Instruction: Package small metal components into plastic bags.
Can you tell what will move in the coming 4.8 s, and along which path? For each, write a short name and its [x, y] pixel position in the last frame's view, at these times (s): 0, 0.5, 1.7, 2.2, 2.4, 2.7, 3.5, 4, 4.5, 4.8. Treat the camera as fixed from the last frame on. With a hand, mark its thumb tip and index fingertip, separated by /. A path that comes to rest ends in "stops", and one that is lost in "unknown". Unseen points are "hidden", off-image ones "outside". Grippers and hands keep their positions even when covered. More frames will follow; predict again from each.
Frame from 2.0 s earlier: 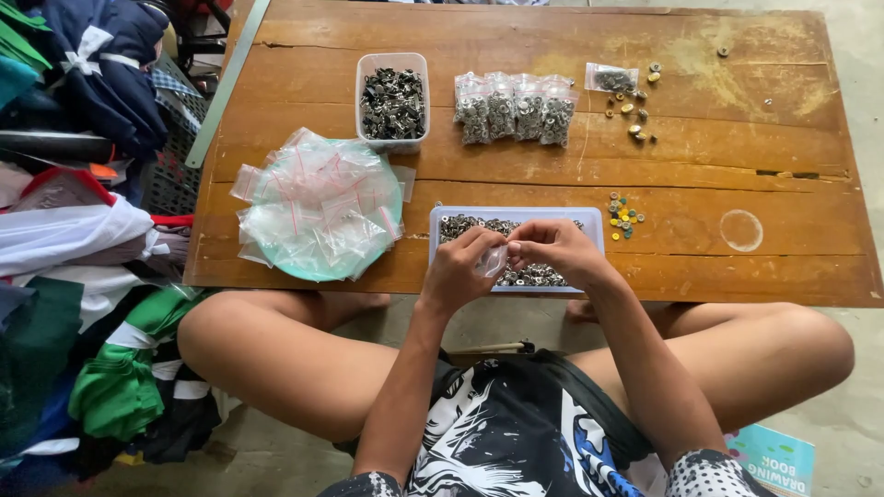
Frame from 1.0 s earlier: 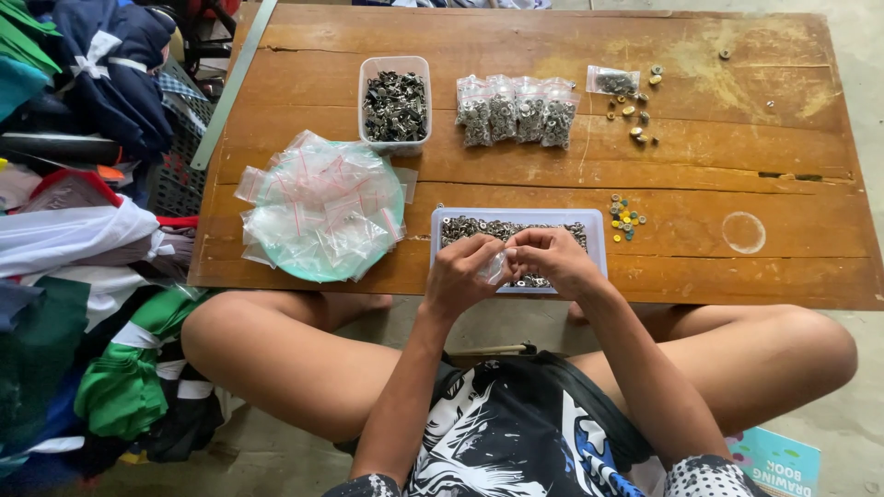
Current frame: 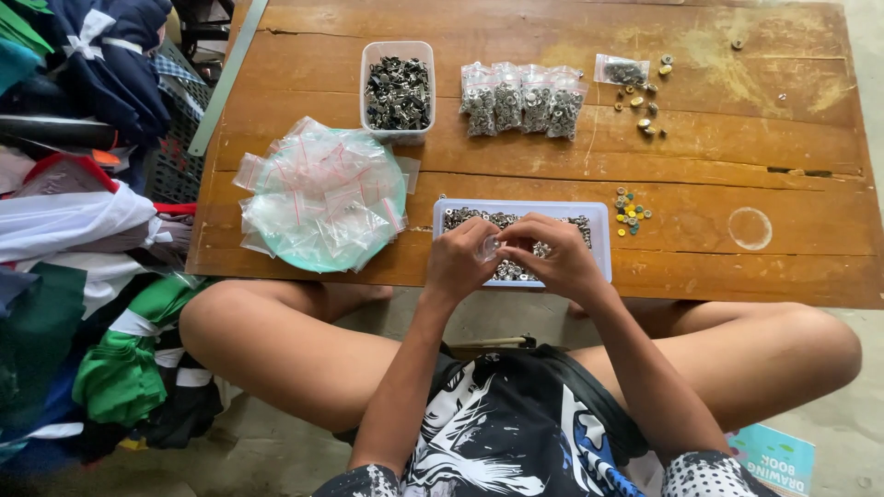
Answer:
small clear zip bag: [488, 248] [474, 233] [493, 237] [494, 238] [496, 239] [497, 243] [492, 250] [499, 245] [494, 239] [489, 235]
left hand: [510, 243]/[500, 240] [508, 232]/[484, 219] [505, 236]/[497, 224] [508, 237]/[499, 226] [507, 238]/[500, 227] [501, 244]/[502, 232] [511, 251]/[497, 246] [525, 258]/[516, 229] [518, 247]/[507, 223] [513, 243]/[505, 219]
right hand: [500, 251]/[499, 239] [532, 241]/[537, 221] [539, 238]/[524, 225] [535, 247]/[531, 233] [524, 247]/[519, 235] [513, 246]/[506, 235] [506, 255]/[498, 244] [517, 246]/[517, 247] [531, 235]/[525, 226] [544, 240]/[547, 214]

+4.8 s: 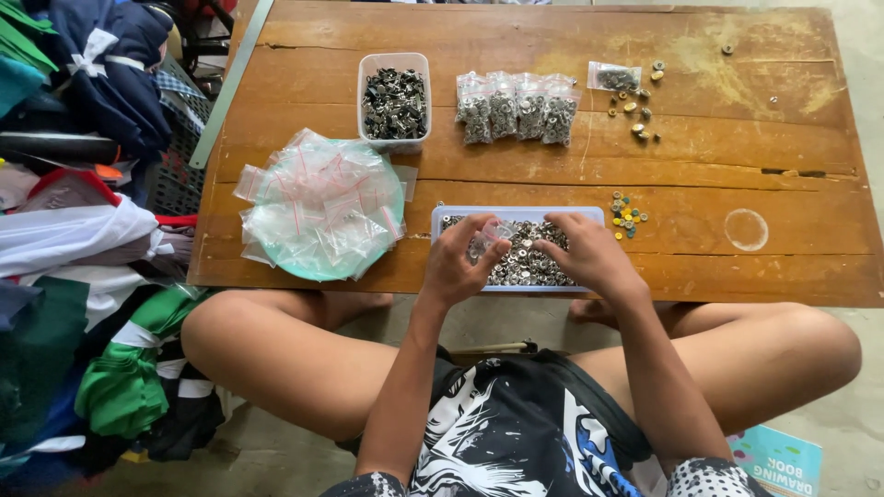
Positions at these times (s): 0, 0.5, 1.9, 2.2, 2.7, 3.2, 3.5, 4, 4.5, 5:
right hand: [541, 244]/[543, 218] [510, 268]/[496, 252] [536, 241]/[526, 232] [532, 238]/[520, 230] [519, 231]/[515, 218] [506, 233]/[494, 221] [526, 229]/[519, 221] [536, 246]/[528, 238] [529, 263]/[524, 259] [533, 245]/[524, 242]

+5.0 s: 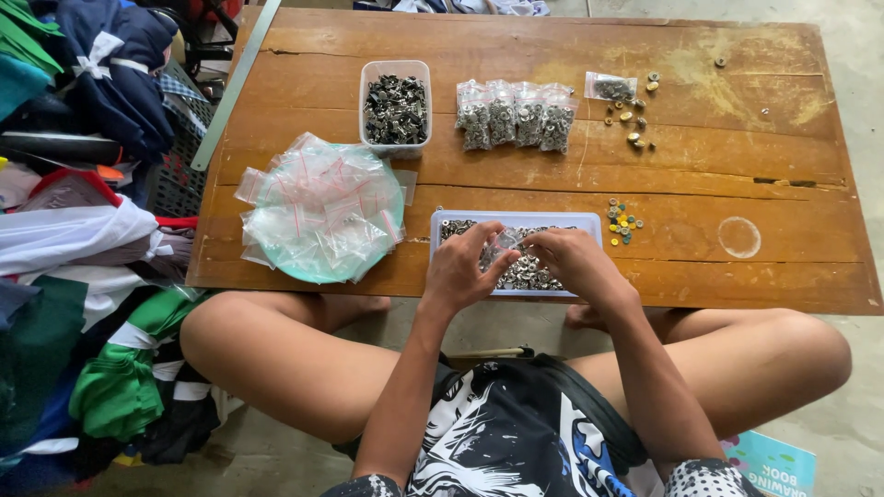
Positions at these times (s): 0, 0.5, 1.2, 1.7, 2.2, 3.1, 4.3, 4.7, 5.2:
right hand: [533, 251]/[524, 248] [530, 251]/[522, 247] [537, 251]/[525, 246] [530, 231]/[521, 229] [537, 225]/[528, 220] [519, 237]/[505, 223] [526, 250]/[512, 243] [526, 244]/[515, 236] [517, 232]/[519, 236]

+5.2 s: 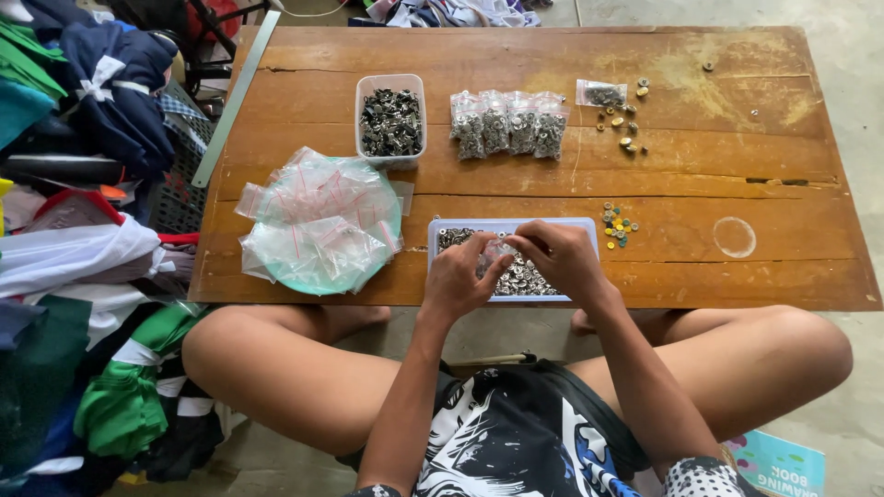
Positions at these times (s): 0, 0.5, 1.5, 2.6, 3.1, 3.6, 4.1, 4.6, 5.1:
small clear zip bag: [492, 255] [491, 257] [488, 253] [494, 256] [494, 255] [496, 254] [495, 256] [476, 251] [457, 242]
left hand: [511, 258]/[497, 244] [512, 261]/[501, 243] [507, 252]/[498, 238] [514, 261]/[504, 236] [515, 261]/[504, 235] [513, 261]/[503, 235] [515, 263]/[504, 238] [493, 246]/[491, 230] [469, 237]/[465, 221]
right hand: [512, 238]/[514, 242] [500, 233]/[495, 233] [519, 256]/[523, 234] [518, 253]/[523, 254] [518, 261]/[521, 248] [516, 245]/[511, 236] [516, 247]/[511, 238] [524, 258]/[523, 234] [509, 281]/[490, 271]

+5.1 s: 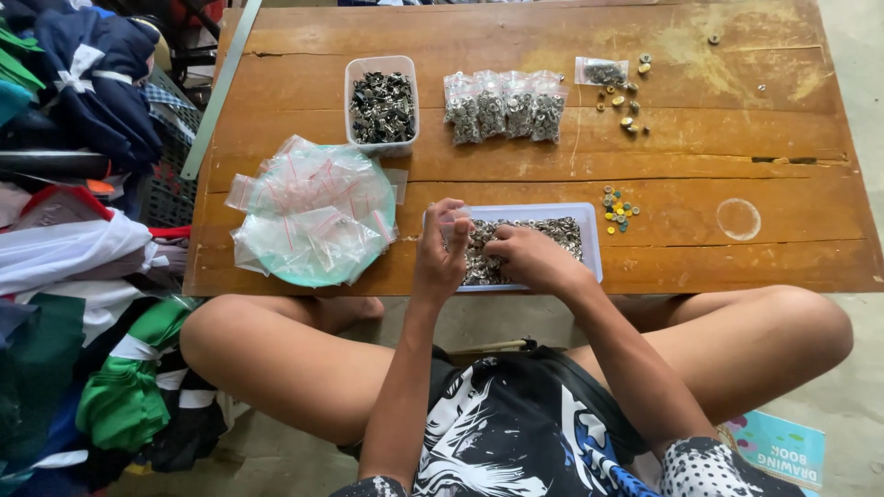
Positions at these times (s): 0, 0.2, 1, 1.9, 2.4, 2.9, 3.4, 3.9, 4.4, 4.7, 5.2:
small clear zip bag: [452, 226] [461, 232] [472, 232] [483, 238] [485, 239] [487, 239] [483, 241] [489, 240] [482, 241] [485, 243] [477, 232]
left hand: [463, 221]/[460, 205] [482, 229]/[475, 213] [498, 232]/[494, 225] [506, 239]/[500, 227] [505, 240]/[501, 229] [507, 240]/[501, 230] [508, 242]/[499, 234] [506, 241]/[503, 232] [508, 242]/[500, 234] [508, 245]/[502, 235] [499, 235]/[493, 222]
right hand: [507, 264]/[488, 255] [512, 249]/[494, 241] [518, 245]/[512, 244] [523, 242]/[514, 239] [523, 234]/[512, 229] [524, 224]/[510, 215] [495, 230]/[483, 220] [510, 220]/[502, 216] [496, 240]/[499, 233] [501, 232]/[498, 225] [516, 251]/[518, 225]

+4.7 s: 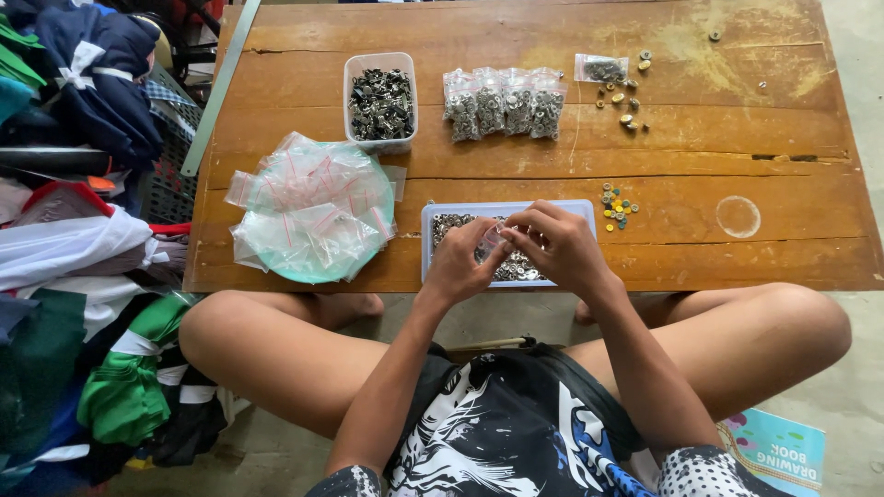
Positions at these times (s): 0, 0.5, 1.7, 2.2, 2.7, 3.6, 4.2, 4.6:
small clear zip bag: [489, 242] [482, 231] [482, 227] [485, 231] [485, 231] [496, 233] [485, 230] [478, 222]
left hand: [513, 244]/[506, 234] [504, 234]/[498, 221] [507, 232]/[492, 209] [505, 233]/[495, 215] [509, 235]/[493, 212] [510, 238]/[498, 218] [504, 230]/[499, 212] [498, 225]/[489, 208]
right hand: [506, 231]/[503, 224] [521, 250]/[522, 225] [531, 238]/[524, 227] [525, 235]/[520, 230] [527, 233]/[522, 226] [517, 228]/[514, 212] [530, 212]/[516, 200] [515, 252]/[515, 227]

